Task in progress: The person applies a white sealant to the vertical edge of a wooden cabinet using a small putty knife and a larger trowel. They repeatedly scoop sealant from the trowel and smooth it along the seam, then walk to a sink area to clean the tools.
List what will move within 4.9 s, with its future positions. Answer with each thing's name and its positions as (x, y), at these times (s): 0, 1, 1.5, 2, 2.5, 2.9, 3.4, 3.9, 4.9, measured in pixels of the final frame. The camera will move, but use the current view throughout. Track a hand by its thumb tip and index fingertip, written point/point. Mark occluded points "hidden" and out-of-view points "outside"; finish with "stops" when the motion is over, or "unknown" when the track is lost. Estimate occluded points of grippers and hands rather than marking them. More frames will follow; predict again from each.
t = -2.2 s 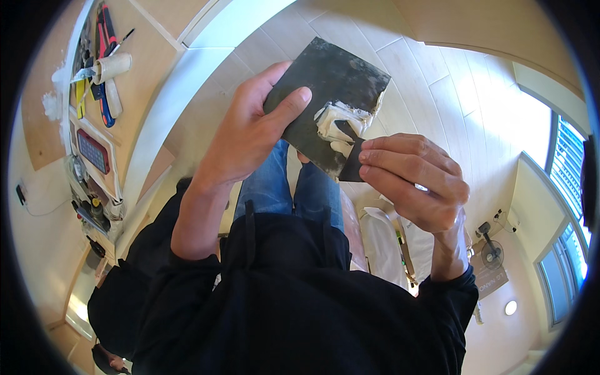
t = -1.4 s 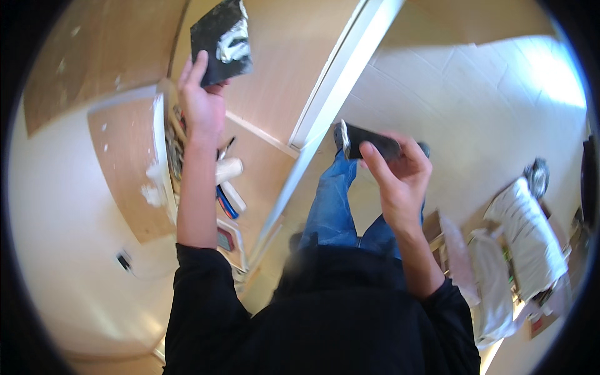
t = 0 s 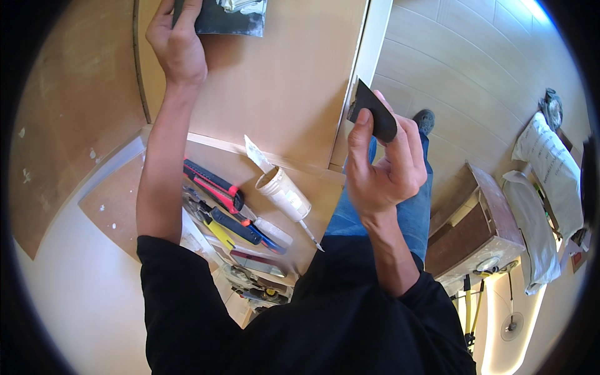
large dark metal trowel plate with white sealant: (223, 13) (219, 15) (210, 2) outside (211, 1) (208, 0) stops
small black putty knife: (371, 111) (356, 118) (364, 105) (362, 130) (331, 129) (354, 138) (349, 128) (351, 152) (349, 153)
right hand: (362, 111)/(377, 94) (350, 120)/(365, 97) (356, 110)/(363, 104) (351, 134)/(366, 118) (333, 136)/(344, 113) (343, 145)/(359, 123) (341, 135)/(356, 113) (343, 154)/(355, 137) (336, 163)/(350, 141)

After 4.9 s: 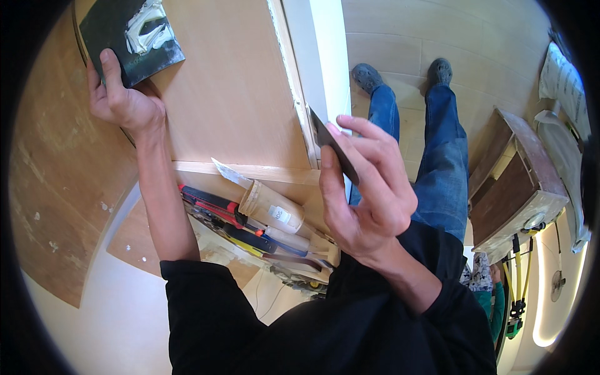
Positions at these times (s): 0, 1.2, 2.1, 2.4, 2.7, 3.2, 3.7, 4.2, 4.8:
small black putty knife: (332, 145) (318, 152) (331, 142) (324, 145) (316, 167) (323, 87) (277, 96) (321, 77) (305, 127)
right hand: (323, 159)/(323, 131) (317, 164)/(321, 134) (325, 153)/(330, 127) (321, 157)/(321, 132) (325, 166)/(318, 146) (309, 105)/(317, 63) (295, 115)/(286, 72) (314, 112)/(321, 66) (323, 147)/(308, 99)

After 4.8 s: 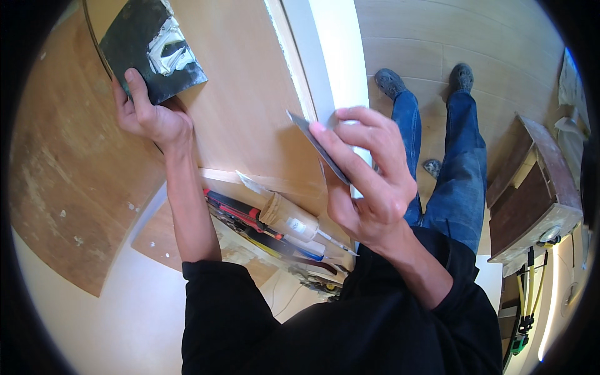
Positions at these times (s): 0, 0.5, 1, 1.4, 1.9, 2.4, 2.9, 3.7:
small black putty knife: (318, 147) (320, 90) (300, 104) (324, 133) (330, 106) (347, 153) (334, 146) (340, 162)
right hand: (335, 164)/(319, 123) (317, 116)/(317, 74) (315, 111)/(299, 76) (324, 139)/(318, 103) (324, 117)/(323, 94) (341, 154)/(341, 130) (325, 163)/(328, 116) (336, 163)/(333, 131)

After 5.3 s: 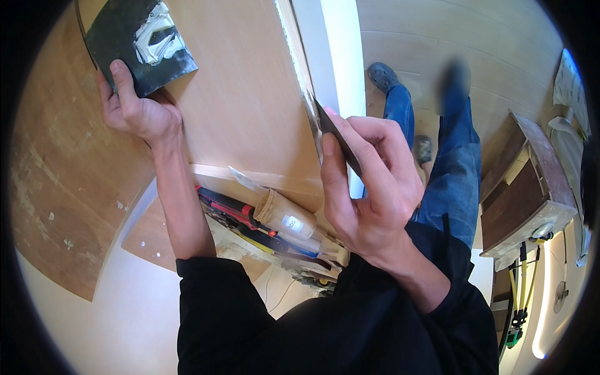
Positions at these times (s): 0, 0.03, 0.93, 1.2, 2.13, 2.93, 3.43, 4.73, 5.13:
large dark metal trowel plate with white sealant: (141, 45) (140, 45) (141, 44) (142, 43) (140, 41) (158, 62) (151, 60) hidden (477, 225)
small black putty knife: (337, 139) (337, 137) (328, 156) (305, 153) (351, 172) (325, 172) (371, 173) (325, 97) (277, 141)
left hand: (113, 62)/(111, 53) (113, 61)/(111, 53) (114, 59)/(113, 49) (113, 58)/(113, 48) (113, 58)/(115, 46) (118, 51)/(112, 41) (116, 55)/(113, 48) (192, 291)/(175, 263) (479, 247)/(469, 235)
right hand: (330, 149)/(331, 111) (328, 149)/(331, 108) (328, 154)/(324, 121) (322, 165)/(312, 130) (344, 178)/(346, 144) (328, 177)/(325, 151) (365, 178)/(366, 156) (351, 92)/(259, 112) (285, 136)/(274, 141)

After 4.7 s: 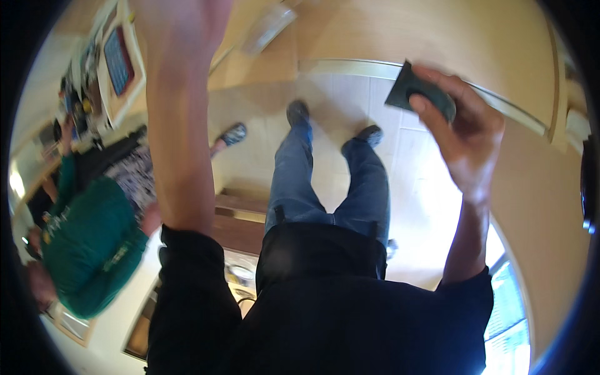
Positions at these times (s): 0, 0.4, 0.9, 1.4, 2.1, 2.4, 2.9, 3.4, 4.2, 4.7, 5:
large dark metal trowel plate with white sealant: hidden (233, 207) (350, 192) (367, 189) (367, 166) (346, 179) (343, 189) (345, 174) (356, 173) stops
small black putty knife: (417, 93) (344, 29) (398, 138) (398, 100) (416, 181) (408, 190) (390, 203) (407, 186) (317, 50) (316, 39) (326, 41)
right hand: (414, 100)/(416, 65) (351, 38)/(341, 25) (420, 132)/(369, 140) (411, 108)/(381, 93) (424, 179)/(410, 193) (421, 183)/(399, 195) (404, 187)/(380, 206) (417, 174)/(403, 182) (329, 27)/(309, 57) (336, 24)/(319, 49) (352, 29)/(333, 51)

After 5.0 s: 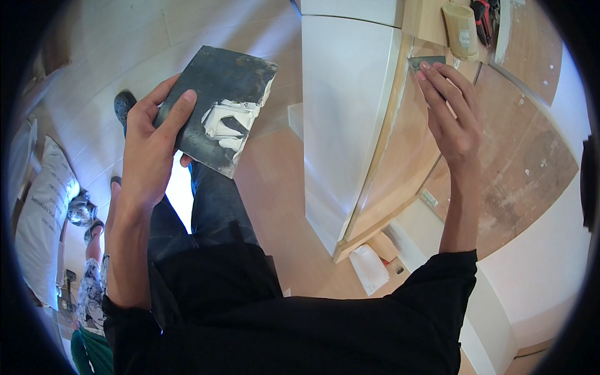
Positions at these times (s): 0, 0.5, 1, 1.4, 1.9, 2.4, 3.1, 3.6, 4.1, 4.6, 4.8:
small black putty knife: (426, 66) (422, 56) (427, 53) (420, 58) (435, 69) (436, 66) (441, 71) (428, 67) (425, 65) (425, 60) (421, 84)
right hand: (431, 87)/(423, 72) (431, 77)/(422, 62) (441, 75)/(429, 54) (429, 82)/(422, 63) (445, 94)/(429, 66) (443, 95)/(434, 69) (454, 100)/(440, 67) (436, 92)/(421, 64) (436, 86)/(421, 62) (444, 84)/(426, 58) (437, 99)/(422, 77)

